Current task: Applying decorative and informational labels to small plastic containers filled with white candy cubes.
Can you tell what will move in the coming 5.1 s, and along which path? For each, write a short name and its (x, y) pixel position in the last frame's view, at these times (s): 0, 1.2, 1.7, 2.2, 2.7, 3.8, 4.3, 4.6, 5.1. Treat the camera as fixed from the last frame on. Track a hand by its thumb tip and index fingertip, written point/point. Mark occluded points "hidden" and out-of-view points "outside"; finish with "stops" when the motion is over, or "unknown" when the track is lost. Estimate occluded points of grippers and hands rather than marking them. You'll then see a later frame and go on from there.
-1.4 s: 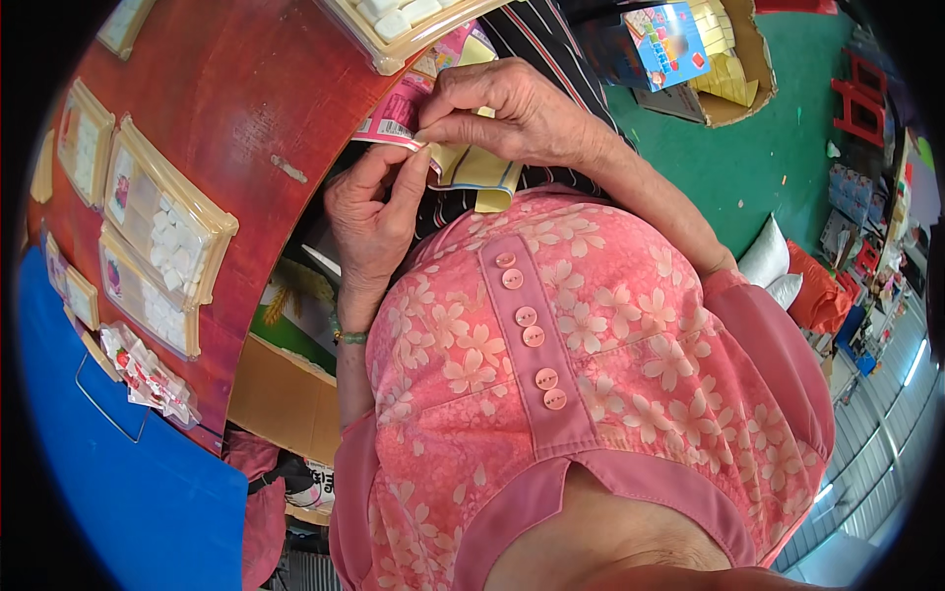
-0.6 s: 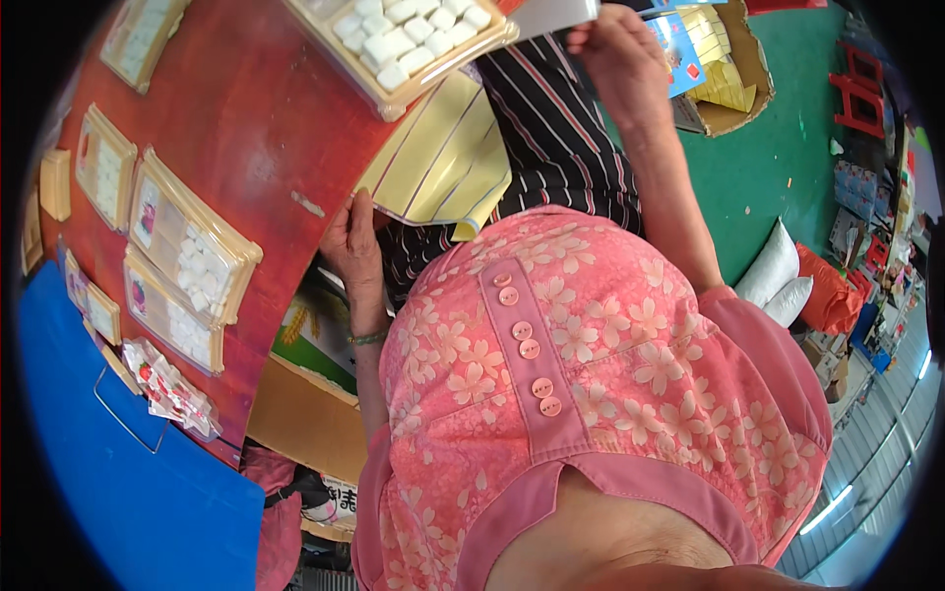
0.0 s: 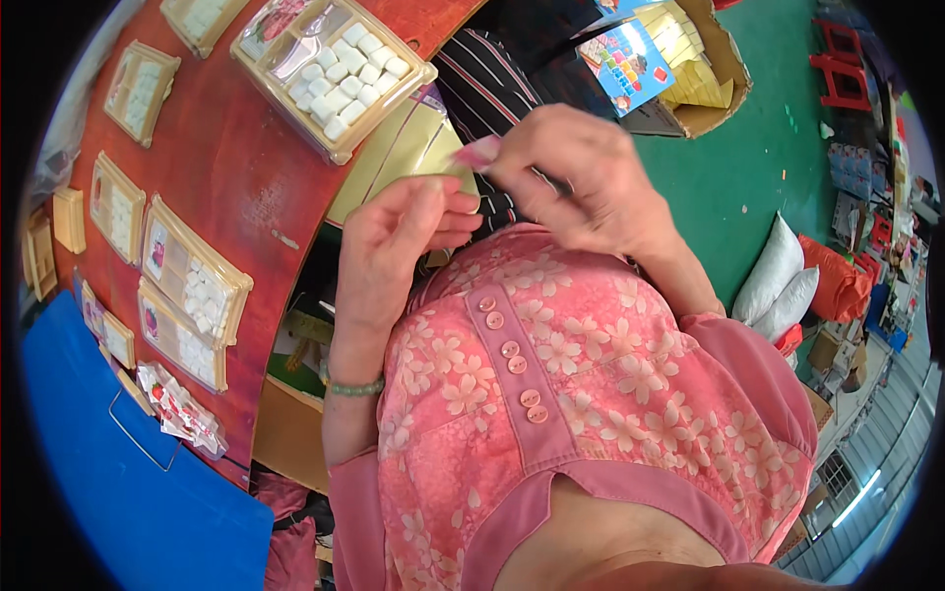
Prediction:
pink printed label strip: (475, 154) (358, 81) (308, 37) (306, 40) (318, 36) (319, 38) (324, 44) (323, 44) (316, 37)
left hand: (432, 185)/(457, 190) (295, 144)/(283, 135) (261, 78)/(252, 89) (265, 77)/(260, 90) (277, 71)/(270, 98) (292, 71)/(273, 107) (291, 84)/(290, 110) (283, 79)/(290, 99) (278, 68)/(274, 82)
right hand: (519, 166)/(518, 165) outside outside outside outside (367, 159)/(341, 10) (430, 80)/(349, 23) (429, 87)/(350, 24) (420, 110)/(345, 23)

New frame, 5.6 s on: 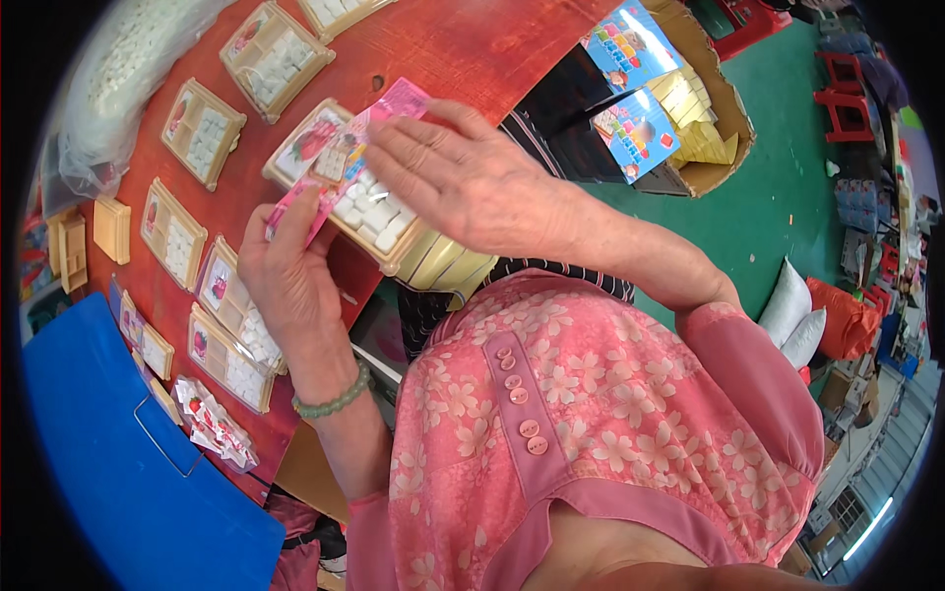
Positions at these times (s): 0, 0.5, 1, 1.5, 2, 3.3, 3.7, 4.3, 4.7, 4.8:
beige plastic candy box with clear lid: (349, 180) (352, 205) (409, 220) (433, 252) (451, 261) (416, 228) (438, 143) (500, 29) (423, 61) (423, 61)
pink printed label strip: (344, 157) (338, 204) (410, 228) (436, 275) (450, 289) (433, 239) (433, 157) (495, 26) (422, 54) (422, 54)
left hand: (303, 188)/(296, 201) (314, 242)/(299, 266) (384, 265)/(362, 277) (407, 296)/(406, 272) (439, 299)/(393, 209) (399, 259)/(380, 222) (396, 263)/(353, 213) (403, 408)/(374, 380) (247, 438)/(231, 429) (221, 444)/(206, 438)
right hand: (425, 198)/(379, 148) (405, 223)/(374, 167) (434, 211)/(402, 185) (467, 244)/(423, 213) (488, 247)/(443, 220) (429, 254)/(400, 209) (432, 142)/(419, 95) (492, 2)/outside (495, 85)/(489, 62) (446, 189)/(429, 180)

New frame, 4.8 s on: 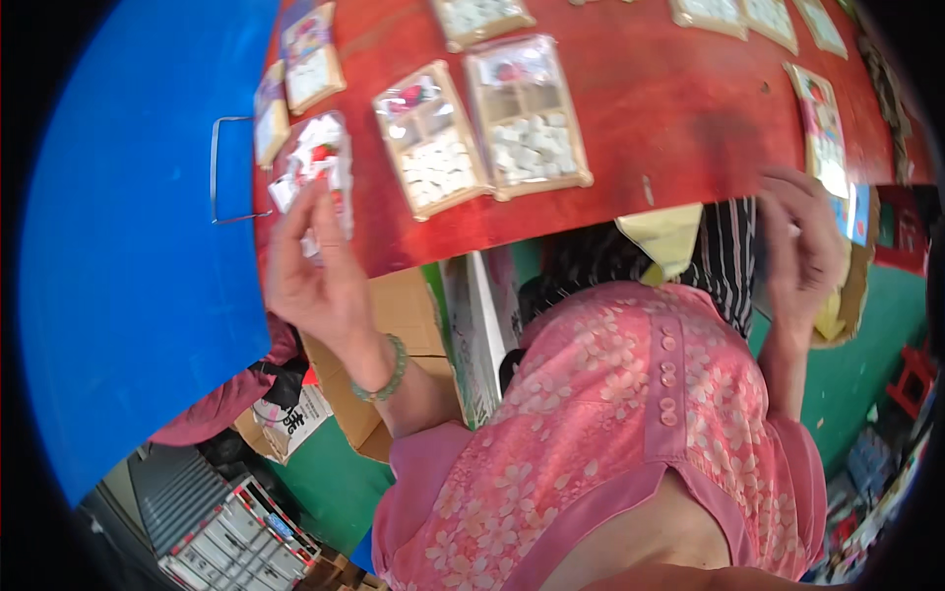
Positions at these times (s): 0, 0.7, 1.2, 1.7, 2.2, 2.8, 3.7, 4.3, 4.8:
pink printed label strip: hidden hidden hidden (614, 188) (592, 190) (631, 197) (659, 196) (658, 196) (652, 179)
yellow label backing sheet: (661, 238) (661, 219) (639, 207) (653, 220) (629, 218) (666, 222) (683, 216) (680, 216) (673, 202)
left hand: (337, 208)/(321, 188) (593, 236)/(588, 242) (577, 179)/(576, 170) (596, 219)/(599, 214) (568, 198)/(572, 191) (615, 218)/(619, 219) (643, 225)/(645, 228) (640, 223)/(643, 229) (598, 224)/(601, 217)
right hand: (773, 196)/(772, 182) (676, 239)/(684, 213) (637, 279)/(644, 246) (664, 241)/(670, 220) (634, 227)/(634, 196) (640, 229)/(631, 214) (660, 247)/(656, 223) (662, 238)/(655, 217) (631, 251)/(635, 237)

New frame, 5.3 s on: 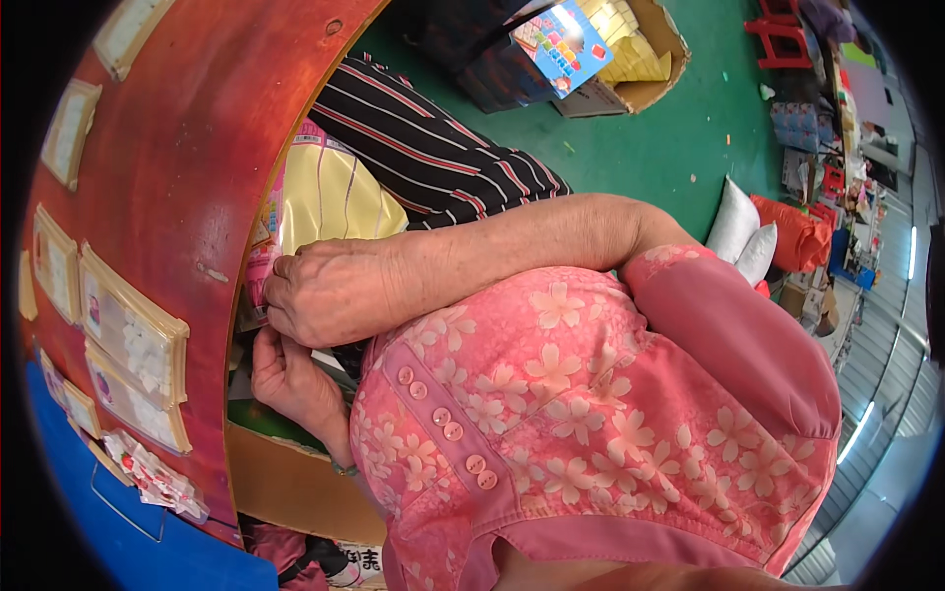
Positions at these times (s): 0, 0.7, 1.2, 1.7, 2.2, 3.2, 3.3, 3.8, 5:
pink printed label strip: (266, 244) (284, 255) (280, 255) (371, 167) (483, 89) (374, 317) (371, 311) (222, 326) (110, 249)
yellow label backing sheet: (332, 199) (340, 190) (343, 191) (322, 260) (344, 230) (317, 247) stops
left hand: (283, 323)/(280, 310) (308, 312)/(314, 307) (294, 319)/(300, 304) (283, 320)/(286, 315) (276, 304)/(288, 316) (331, 396)/(330, 379) (330, 402)/(327, 384) (211, 401)/(207, 391) (94, 318)/(107, 304)
right hand: (308, 324)/(300, 303) (333, 306)/(317, 292) (323, 310)/(304, 290) (286, 263)/(272, 247) (566, 62)/(554, 69) (381, 236)/(359, 190) (394, 233)/(378, 225) (259, 226)/(279, 239) (121, 165)/(155, 156)

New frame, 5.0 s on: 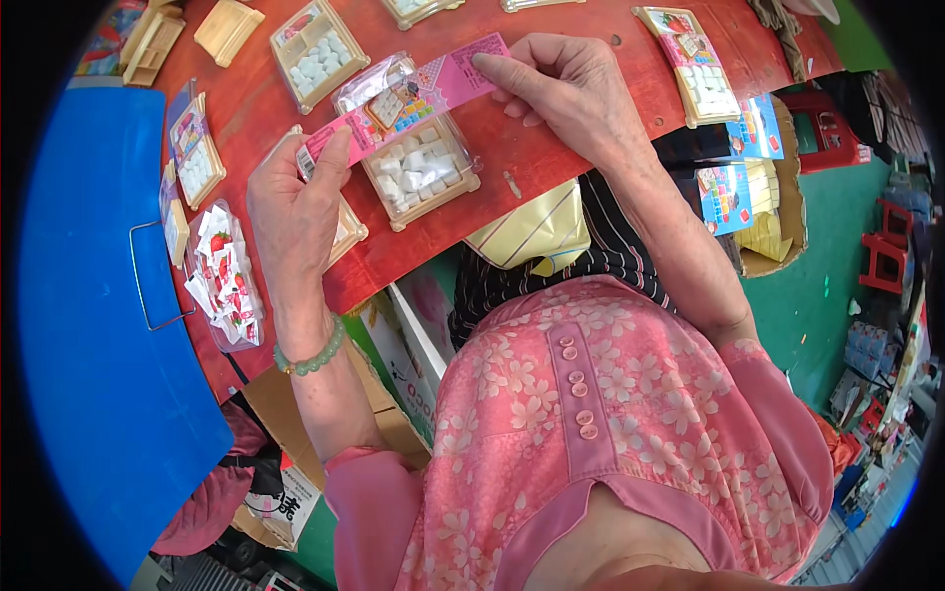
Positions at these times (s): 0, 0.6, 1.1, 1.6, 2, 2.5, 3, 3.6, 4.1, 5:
pink printed label strip: (405, 102) (374, 94) (375, 90) (364, 86) (366, 84) (366, 84) (351, 70) (353, 64) (370, 92) (388, 122)
left hand: (339, 127)/(343, 131) (325, 125)/(330, 124) (327, 139)/(324, 133) (377, 160)/(325, 125) (373, 169)/(322, 129) (369, 172)/(320, 130) (356, 142)/(320, 118) (373, 135)/(323, 119) (318, 127)/(298, 122) (348, 139)/(330, 144)
right hand: (480, 67)/(490, 86) (442, 100)/(441, 93) (447, 110)/(454, 97) (450, 162)/(467, 55) (455, 167)/(461, 59) (454, 164)/(457, 59) (435, 128)/(449, 32) (437, 115)/(459, 11) (435, 71)/(471, 70) (454, 90)/(480, 97)

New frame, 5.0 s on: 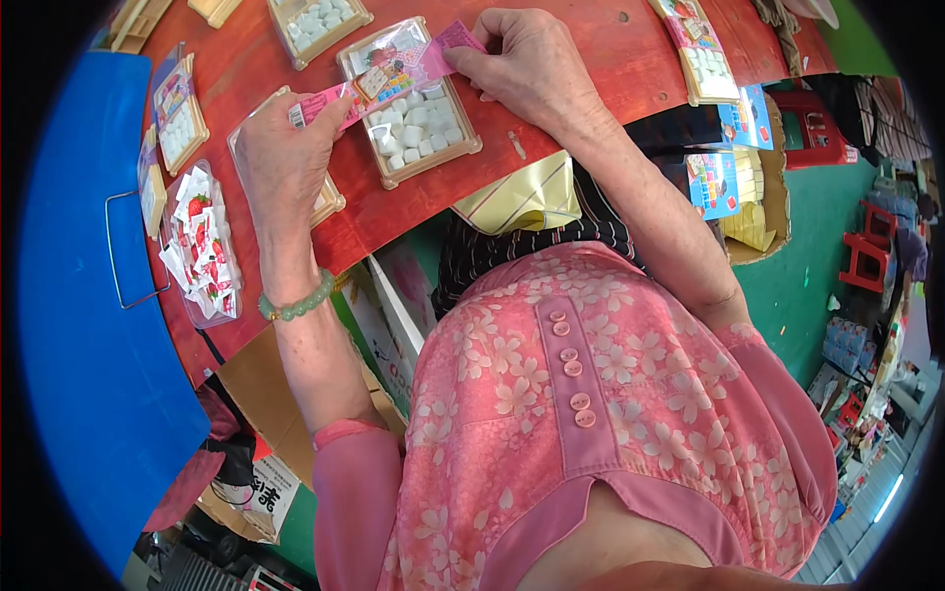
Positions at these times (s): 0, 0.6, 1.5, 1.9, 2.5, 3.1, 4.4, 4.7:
beige plastic candy box with clear lid: (408, 102) (412, 102) (466, 118) (526, 156) (539, 164) (547, 173) (581, 227) (590, 218)
pink printed label strip: (387, 80) (396, 75) (453, 93) (518, 140) (528, 151) (537, 167) (573, 245) (593, 246)
left hand: (342, 97)/(321, 103) (350, 86)/(319, 123) (418, 103)/(362, 131) (487, 137)/(421, 143) (492, 146)/(431, 138) (506, 176)/(470, 156) (537, 305)/(546, 177) (561, 306)/(576, 196)
right hand: (460, 49)/(486, 58) (461, 49)/(479, 52) (523, 79)/(545, 76) (582, 156)/(592, 176) (588, 159)/(561, 150) (579, 182)/(573, 156) (606, 238)/(602, 200) (629, 228)/(601, 208)

